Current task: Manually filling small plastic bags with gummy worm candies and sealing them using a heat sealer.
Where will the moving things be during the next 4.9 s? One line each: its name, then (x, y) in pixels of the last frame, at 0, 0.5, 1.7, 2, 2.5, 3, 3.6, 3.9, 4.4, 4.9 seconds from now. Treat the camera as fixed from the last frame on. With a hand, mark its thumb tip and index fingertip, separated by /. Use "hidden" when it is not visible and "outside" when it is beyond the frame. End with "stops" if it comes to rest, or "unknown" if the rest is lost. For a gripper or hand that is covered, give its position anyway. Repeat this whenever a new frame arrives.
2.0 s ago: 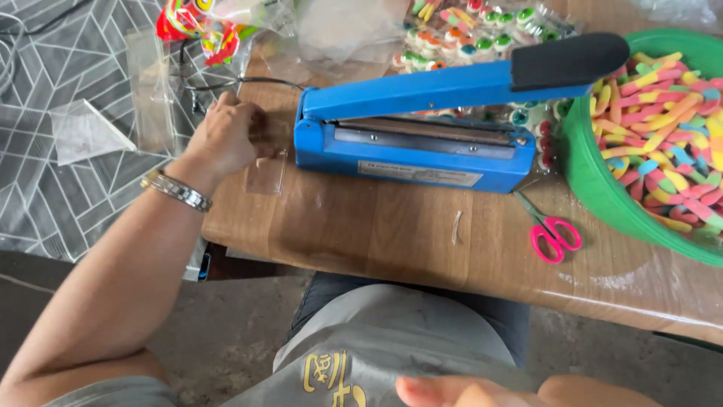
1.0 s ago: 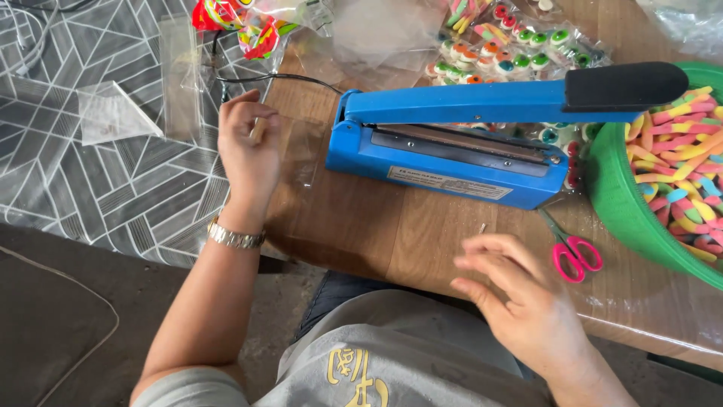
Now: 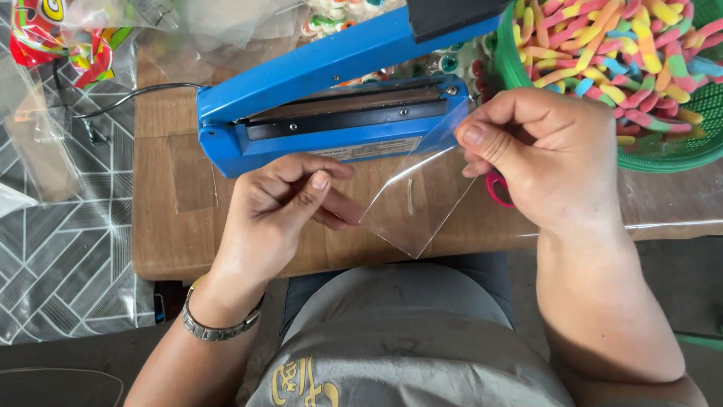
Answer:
small clear plastic bag: (416, 194) (413, 198) (419, 206) (426, 211) (415, 210) (420, 215) (417, 227) (415, 226) (418, 223) (424, 224)
bunch of gummy worms: hidden hidden hidden hidden hidden (663, 95) (509, 166) (465, 179) (460, 191) (465, 193)
left hand: (327, 174)/(349, 173) (371, 221)/(379, 183) (415, 193)/(429, 183) (424, 197)/(427, 201) (411, 198)/(413, 206) (413, 205)/(409, 218) (420, 213)/(407, 239) (415, 209)/(405, 240) (416, 204)/(415, 219) (420, 210)/(431, 188)
right hand: (459, 125)/(470, 135) (440, 139)/(455, 151) (631, 107)/(641, 86) (634, 91)/(647, 79) (627, 90)/(632, 70) (665, 82)/(673, 72) (546, 156)/(531, 132) (497, 169)/(485, 154) (486, 190)/(471, 178) (476, 199)/(469, 181)

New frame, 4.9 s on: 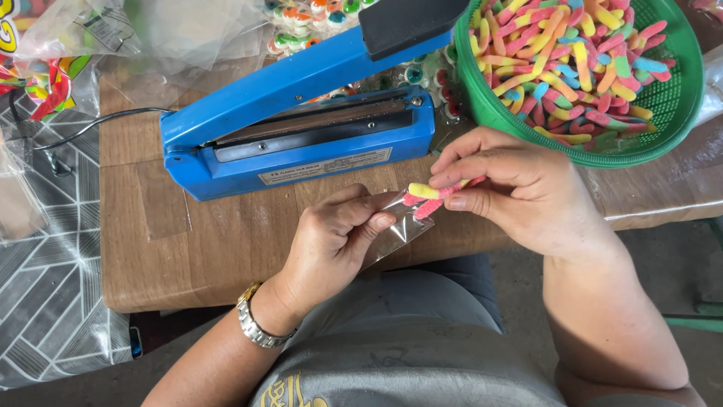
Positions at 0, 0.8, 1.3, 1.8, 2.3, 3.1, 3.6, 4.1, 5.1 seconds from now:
small clear plastic bag: (395, 231) (392, 232) (393, 237) (382, 256) (386, 247) (387, 235) (389, 228) (390, 231) (385, 238)
bunch of gummy worms: (432, 197) (433, 203) (421, 212) (414, 216) (422, 217) (397, 212) (396, 207) (392, 216) (381, 230)
left hand: (389, 216)/(400, 194) (388, 211)/(402, 191) (398, 217)/(407, 196) (417, 234)/(407, 222) (404, 230)/(387, 191) (409, 227)/(384, 171) (400, 213)/(367, 160) (406, 243)/(373, 240) (398, 239)/(394, 228)
right hand: (443, 202)/(434, 185) (440, 207)/(432, 196) (428, 215)/(417, 201) (412, 215)/(409, 208) (430, 209)/(423, 199) (408, 196)/(393, 189) (389, 229)/(390, 193) (402, 209)/(390, 193) (379, 211)/(378, 215)

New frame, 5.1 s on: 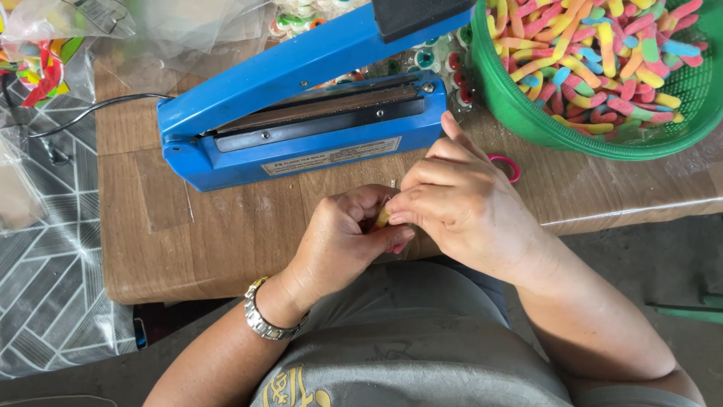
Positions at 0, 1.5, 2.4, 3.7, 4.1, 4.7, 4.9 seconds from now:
small clear plastic bag: (395, 232) (397, 230) (383, 204) (358, 145) (359, 147) (361, 158) (362, 161)
bunch of gummy worms: (391, 224) (395, 229) (383, 201) (351, 132) (352, 135) (355, 145) (356, 147)
blue heat sealer: (303, 110) (303, 110) (303, 110) hidden (308, 121) stops
left hand: (409, 233)/(404, 221) (401, 260)/(378, 250) (370, 188)/(372, 179) (372, 146)/(381, 165) (372, 150)/(380, 164) (379, 195)/(381, 196) (380, 197)/(385, 195)
right hand: (389, 204)/(389, 208) (407, 204)/(404, 211) (402, 179)/(397, 176) unknown

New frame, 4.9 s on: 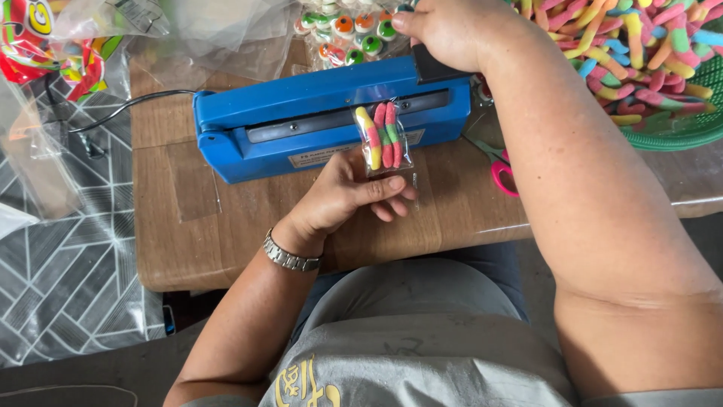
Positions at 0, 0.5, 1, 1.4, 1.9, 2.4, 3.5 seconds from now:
small clear plastic bag: (385, 149) (384, 149) (385, 147) (384, 145) (384, 142) (379, 145) (374, 122)
bunch of gummy worms: (380, 136) (379, 137) (380, 138) (379, 135) (379, 132) (374, 136) (373, 120)
left hand: (403, 184)/(407, 183) (398, 178)/(406, 175) (398, 176)/(405, 174) (396, 172)/(407, 174) (396, 165)/(408, 169) (384, 154)/(400, 179) (386, 155)/(399, 161)
right hand: (397, 15)/(413, 43) (385, 26)/(421, 41) (388, 24)/(426, 31) (385, 28)/(427, 24) (393, 16)/(424, 48) outside/(437, 31) (355, 145)/(363, 75)

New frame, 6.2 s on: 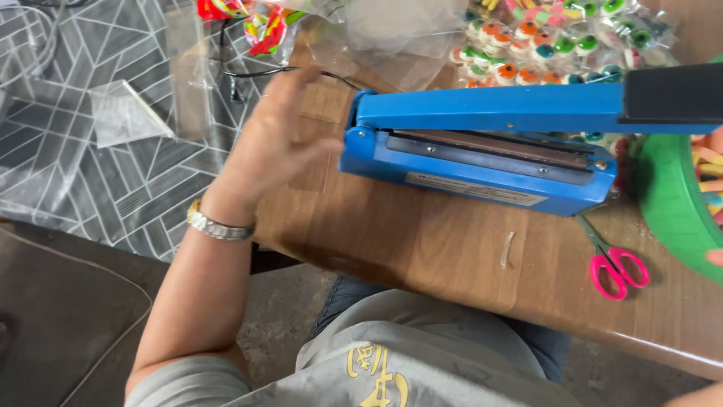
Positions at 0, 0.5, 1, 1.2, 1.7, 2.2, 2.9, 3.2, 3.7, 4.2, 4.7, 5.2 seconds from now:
small clear plastic bag: (311, 156) (311, 156) (308, 142) (364, 179) (535, 239) (537, 252) (546, 237) (565, 229) (571, 234) (562, 231) (569, 234) (571, 233)
blue and pink gummy worm: hidden hidden hidden hidden hidden hidden hidden hidden (703, 199) (607, 222) (568, 231) (567, 229)
yellow and orange gummy worm: hidden hidden hidden hidden hidden hidden hidden hidden hidden hidden outside (708, 213)
left hand: (336, 147)/(313, 75) (203, 135)/(193, 135) (298, 161)/(296, 161) (348, 200)/(354, 213) (452, 182)/(504, 233) (554, 245)/(554, 248) (574, 215)/(541, 236) (577, 208)/(555, 230) (579, 225)/(584, 223) (583, 220)/(582, 222) (581, 226)/(551, 234) (579, 225)/(559, 231)

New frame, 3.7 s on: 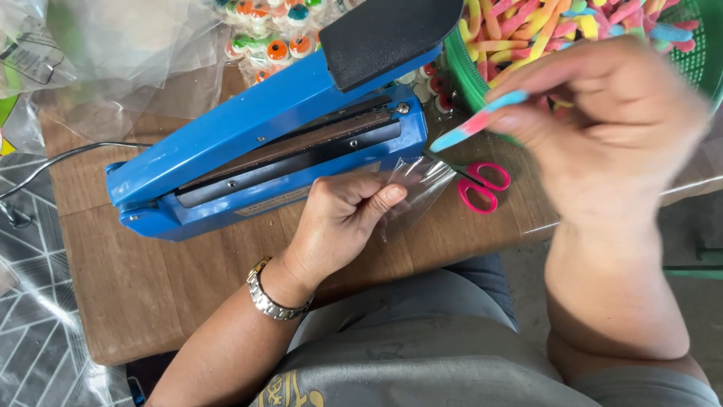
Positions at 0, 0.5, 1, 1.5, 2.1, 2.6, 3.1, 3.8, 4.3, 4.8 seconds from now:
small clear plastic bag: (412, 194) (400, 198) (411, 195) (411, 194) (406, 195) (412, 192) (412, 196) (405, 197) (394, 202) (406, 185)
blue and pink gummy worm: (479, 121) (414, 186) (399, 202) (397, 201) (398, 205) (394, 209) (395, 212) (392, 211) (389, 215) (413, 194)
yellow and orange gummy worm: hidden hidden (540, 50) (489, 133) (410, 183) (404, 189) (405, 191) hidden hidden (402, 194)
yellow and orange gummy worm: hidden hidden hidden hidden hidden hidden (497, 136) (416, 172) (405, 181) (395, 189)
left hand: (401, 195)/(414, 182) (398, 190)/(407, 185) (404, 194)/(390, 209) (401, 194)/(395, 202) (403, 195)/(412, 172) (402, 192)/(390, 207) (403, 197)/(410, 180) (404, 200)/(406, 162) (401, 194)/(410, 161) (413, 213)/(399, 211)
right hand: (480, 113)/(538, 79) (417, 183)/(434, 162) (537, 59)/(539, 32) (550, 110)/(532, 108) (424, 169)/(429, 167) (529, 75)/(533, 53) (526, 143)/(550, 118) (438, 168)/(450, 156) (400, 180)/(401, 168) (417, 181)/(412, 171)

